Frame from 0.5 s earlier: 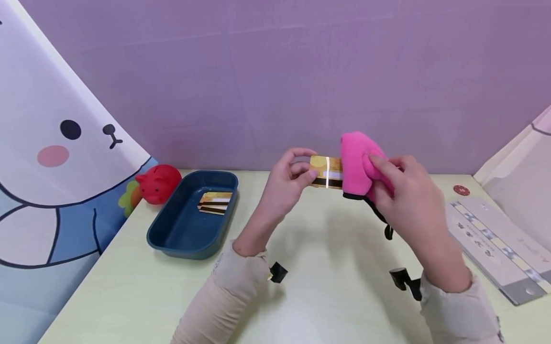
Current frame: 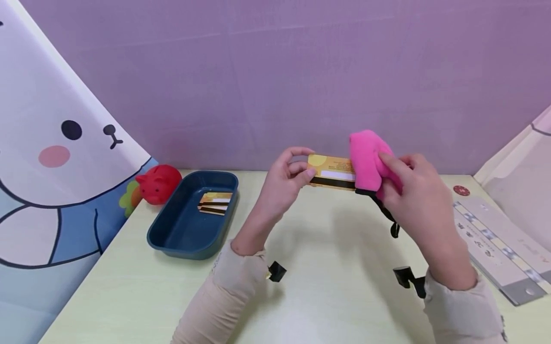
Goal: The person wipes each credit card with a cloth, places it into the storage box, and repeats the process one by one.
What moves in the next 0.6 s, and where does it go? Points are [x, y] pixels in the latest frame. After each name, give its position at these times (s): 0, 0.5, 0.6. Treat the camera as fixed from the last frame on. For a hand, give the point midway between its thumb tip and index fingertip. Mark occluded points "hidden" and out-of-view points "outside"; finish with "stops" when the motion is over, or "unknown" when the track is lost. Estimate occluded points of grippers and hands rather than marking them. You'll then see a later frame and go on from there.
gold credit card: [332, 172] [303, 159] [287, 157]
left hand: [313, 163] [282, 147] [266, 146]
right hand: [382, 167] [396, 165] [395, 165]

